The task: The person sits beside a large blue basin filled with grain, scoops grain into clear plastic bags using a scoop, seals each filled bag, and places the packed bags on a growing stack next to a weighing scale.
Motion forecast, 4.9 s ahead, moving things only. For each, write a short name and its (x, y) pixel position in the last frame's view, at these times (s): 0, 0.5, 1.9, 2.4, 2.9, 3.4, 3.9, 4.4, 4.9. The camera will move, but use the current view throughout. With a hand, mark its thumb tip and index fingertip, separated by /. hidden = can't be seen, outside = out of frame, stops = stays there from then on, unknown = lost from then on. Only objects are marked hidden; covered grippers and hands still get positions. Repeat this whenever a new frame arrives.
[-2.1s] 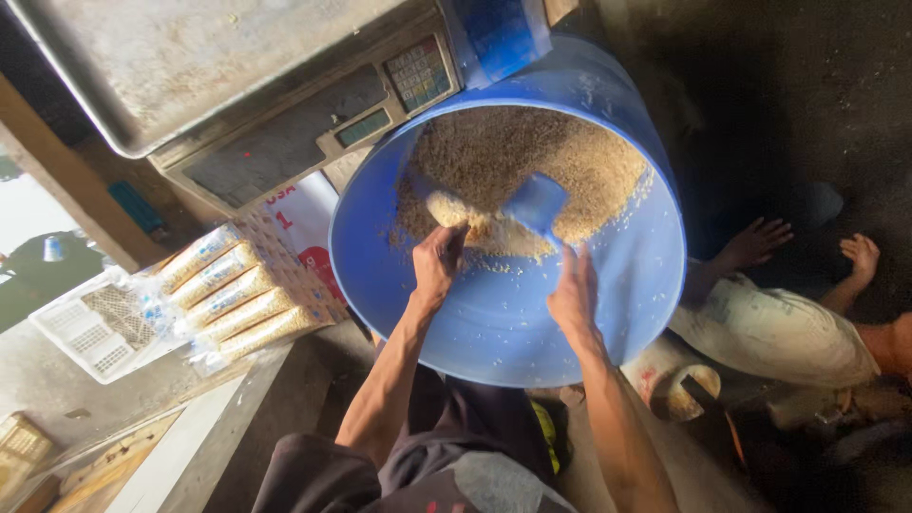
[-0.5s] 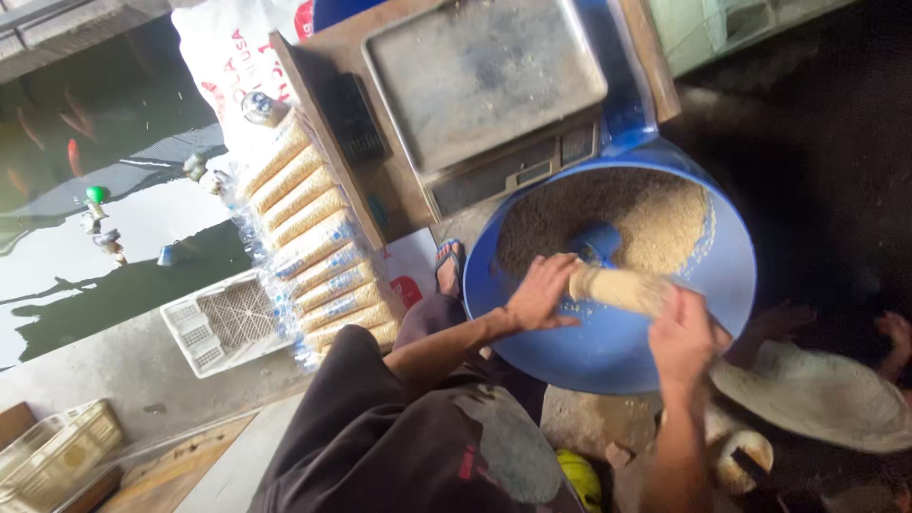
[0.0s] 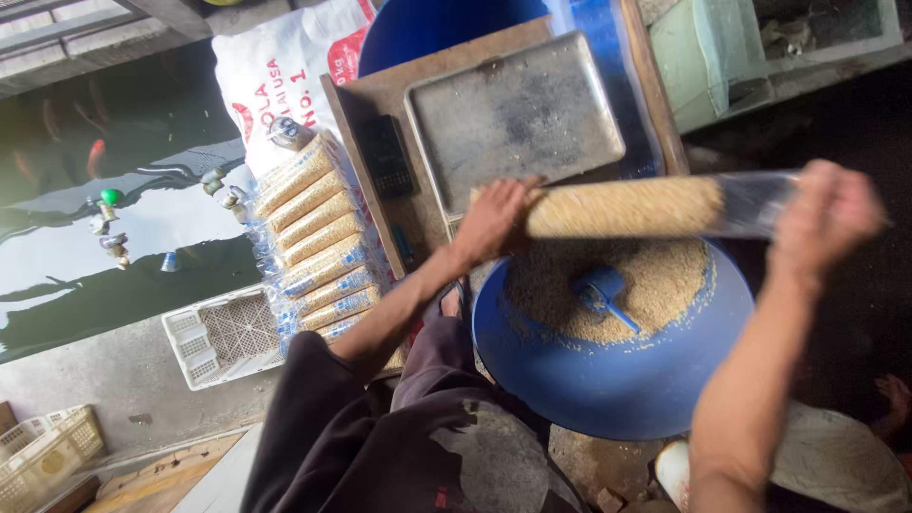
clear plastic grain bag: (641, 208) (550, 161) (659, 267) (621, 396) (387, 364) (291, 263) (299, 248) (308, 257) (308, 257)
left hand: (527, 219)/(541, 172) (480, 205)/(478, 131) (587, 278)/(604, 221) (602, 419)/(584, 369) (356, 403)/(328, 380) (258, 269)/(250, 253) (293, 251)/(263, 249) (412, 313)/(404, 291) (574, 353)/(575, 325)
right hand: (824, 169)/(807, 183) (665, 99)/(652, 131) outside (584, 353)/(570, 362) (435, 290)/(424, 297) (301, 230)/(305, 211) (313, 230)/(316, 204) (502, 340)/(507, 336) (651, 209)/(654, 199)

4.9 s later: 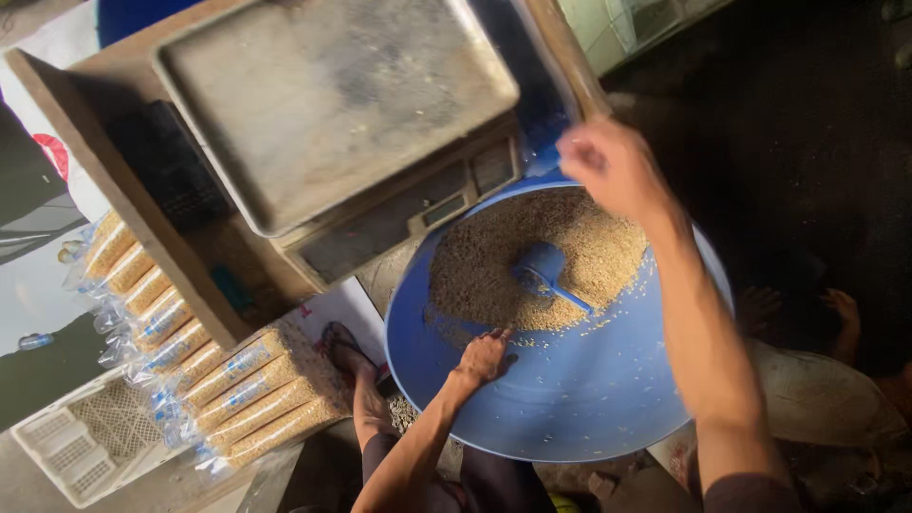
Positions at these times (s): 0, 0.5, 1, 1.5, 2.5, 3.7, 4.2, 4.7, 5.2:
blue plastic scoop: (540, 268) (540, 268) (540, 268) (540, 268) (540, 268) (540, 268) (538, 280) (536, 294) (534, 308)
clear plastic grain bag: hidden (546, 121) (554, 203) (507, 324) (444, 317) (476, 280) (440, 311) (447, 289) (454, 267)
clear plastic funnel: hidden hidden hidden hidden (542, 314) (496, 340) (443, 350) (445, 354) (469, 334)
left hand: (519, 354)/(514, 320) (526, 328)/(514, 287) (510, 295)/(518, 311) (465, 359)/(463, 361) (433, 331)/(435, 296) (467, 316)/(477, 307) (426, 328)/(426, 313) (428, 318)/(425, 310) (441, 301)/(452, 290)
right hand: (565, 167)/(565, 153) (536, 84)/(532, 84) (537, 302)/(526, 283) (479, 372)/(489, 364) (543, 290)/(557, 294) (519, 343)/(510, 322) (551, 276)/(555, 267) (497, 281)/(490, 276) (526, 319)/(526, 342)

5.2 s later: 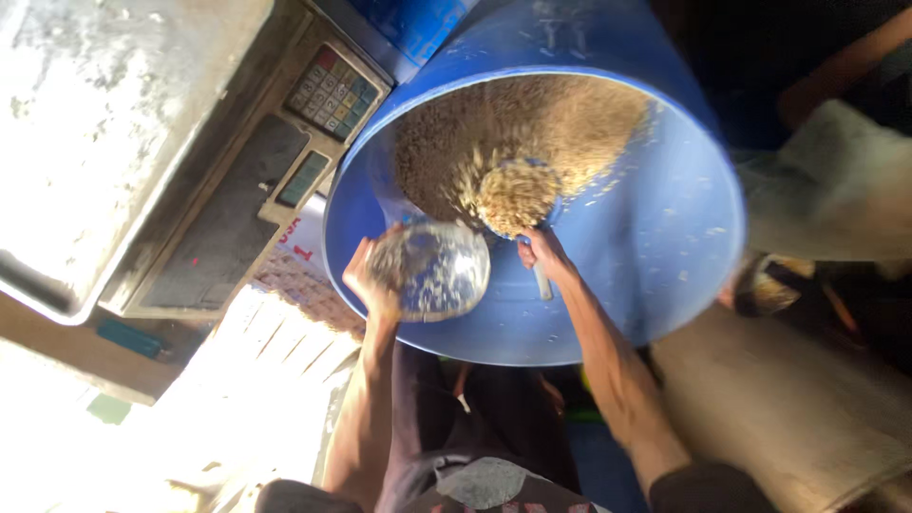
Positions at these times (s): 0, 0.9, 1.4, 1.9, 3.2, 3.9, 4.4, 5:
blue plastic scoop: (517, 197) (650, 188) (674, 185) (685, 212) (699, 209) (639, 232) (653, 231) (491, 131)
clear plastic grain bag: (388, 200) (444, 181) (459, 188) (464, 201) (461, 198) (459, 200) stops
clear plastic funnel: (430, 271) (515, 240) (537, 246) (541, 266) (542, 244) (531, 252) (523, 269) hidden
left hand: (386, 245)/(395, 228) (485, 224)/(481, 201) (498, 235)/(499, 221) (503, 233)/(499, 222) (505, 240)/(505, 217) (497, 234)/(500, 217) (497, 250)/(491, 226) (486, 227)/(482, 219)
right hand: (511, 213)/(516, 238) (586, 236)/(594, 216) (623, 252)/(626, 230) (617, 260)/(620, 240) (624, 249)/(633, 234) (606, 274)/(641, 240) (611, 278)/(637, 245) (503, 266)/(495, 237)

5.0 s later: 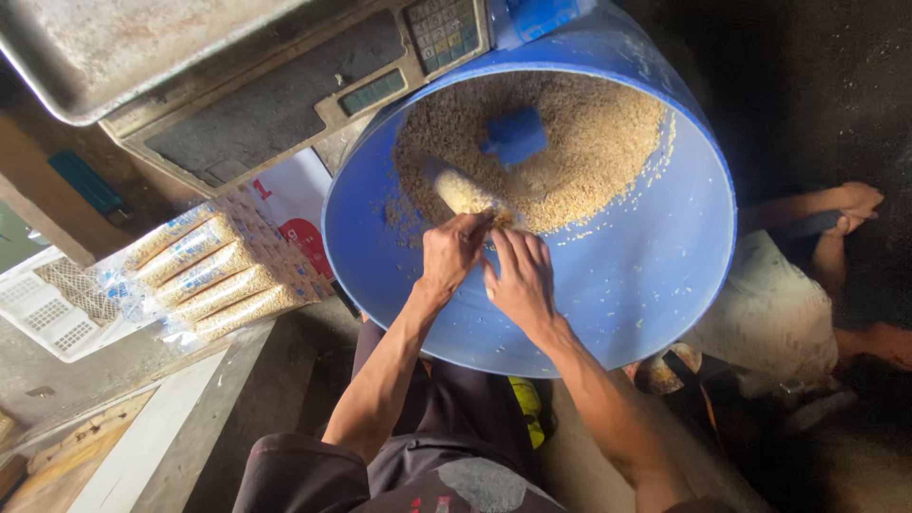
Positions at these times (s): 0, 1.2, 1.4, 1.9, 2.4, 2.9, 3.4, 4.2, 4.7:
clear plastic grain bag: (467, 195) (539, 210) (544, 225) (564, 36) outside outside outside (539, 325) (457, 266)
left hand: (486, 227)/(485, 218) (469, 281)/(459, 242) (485, 289)/(458, 224) (332, 159)/(301, 28) (212, 53)/outside outside (275, 16)/outside (472, 337)/(460, 277) (418, 336)/(377, 315)
right hand: (489, 267)/(495, 237) (582, 225)/(582, 230) (586, 246)/(589, 250) outside outside outside (702, 37)/outside outside (556, 273)/(529, 241)

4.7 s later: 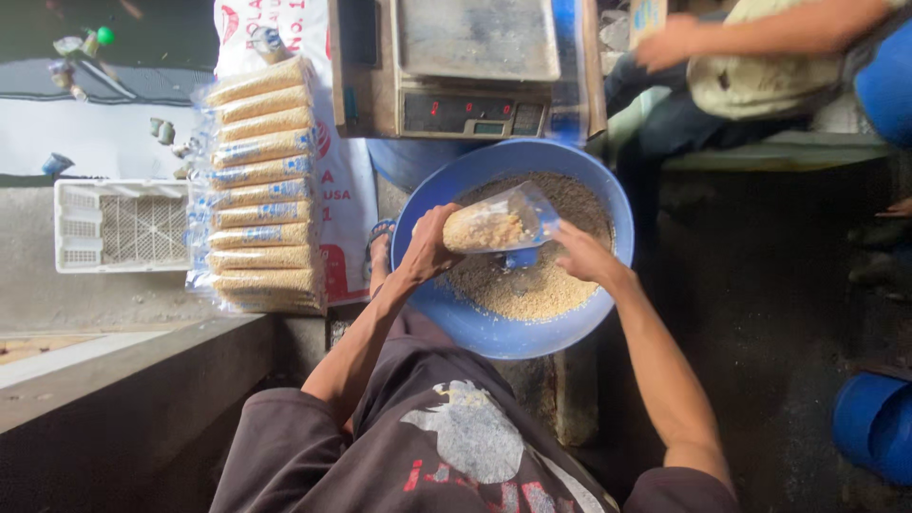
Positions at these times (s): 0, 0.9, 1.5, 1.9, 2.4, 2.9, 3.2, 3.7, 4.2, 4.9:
clear plastic grain bag: (496, 227) (489, 239) (367, 257) (264, 166) (257, 117) stops
left hand: (463, 249)/(459, 211) (456, 267)/(449, 224) (333, 214)/(331, 174) (175, 135)/(181, 121) (209, 102)/(201, 74) (265, 132)/(233, 113) (367, 218)/(368, 205) (509, 299)/(504, 297) (488, 310)/(489, 291) (502, 288)/(503, 270)
right hand: (547, 246)/(538, 224) (566, 260)/(567, 236) (369, 211)/(360, 219) (312, 129)/(306, 134) (277, 94)/(286, 82) (312, 135)/(309, 157) (437, 221)/(421, 241) (513, 217)/(493, 208) (563, 125)/(566, 107) (566, 126)/(566, 115)

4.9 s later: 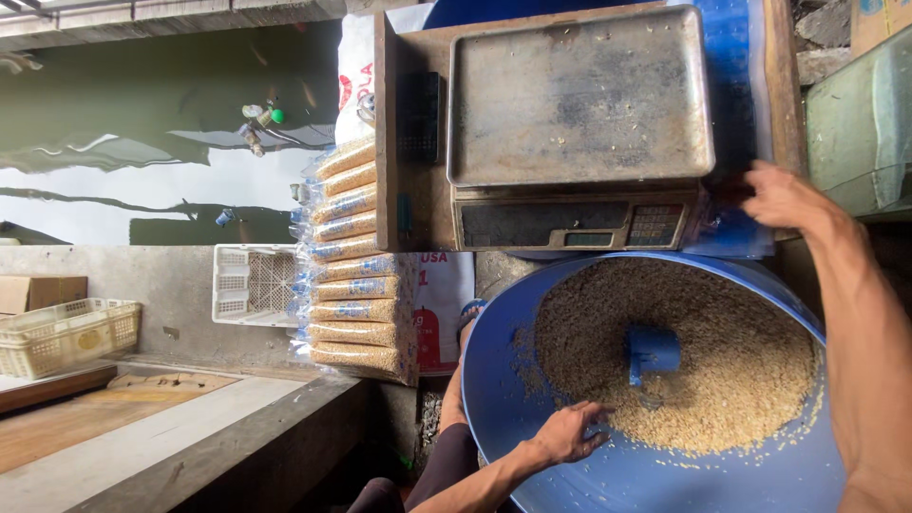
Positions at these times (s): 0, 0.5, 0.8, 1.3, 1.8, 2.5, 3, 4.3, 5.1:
blue plastic scoop: (653, 351) (653, 351) (653, 351) (653, 351) (653, 351) (653, 351) (653, 351) hidden (663, 429)
clear plastic grain bag: (738, 192) (767, 209) (686, 290) (582, 375) (542, 356) (569, 356) (630, 327) (537, 335) (596, 321)
clear plastic funnel: hidden hidden hidden hidden hidden (671, 454) (618, 497) (513, 370) (620, 393)
left hand: (610, 438)/(615, 407) (643, 351)/(646, 308) (624, 327)/(622, 332) (550, 371)/(550, 372) (525, 368)/(522, 358) (553, 348)/(569, 337) (607, 359)/(626, 346) (517, 338)/(521, 329) (598, 357)/(601, 344)
right hand: (724, 201)/(726, 182) (831, 165)/(830, 165) (682, 335)/(691, 341) (575, 416)/(586, 413) (532, 384)/(538, 385) (668, 442)/(672, 450) (688, 508)/(678, 486) (642, 351)/(669, 358) (638, 433)/(623, 449)

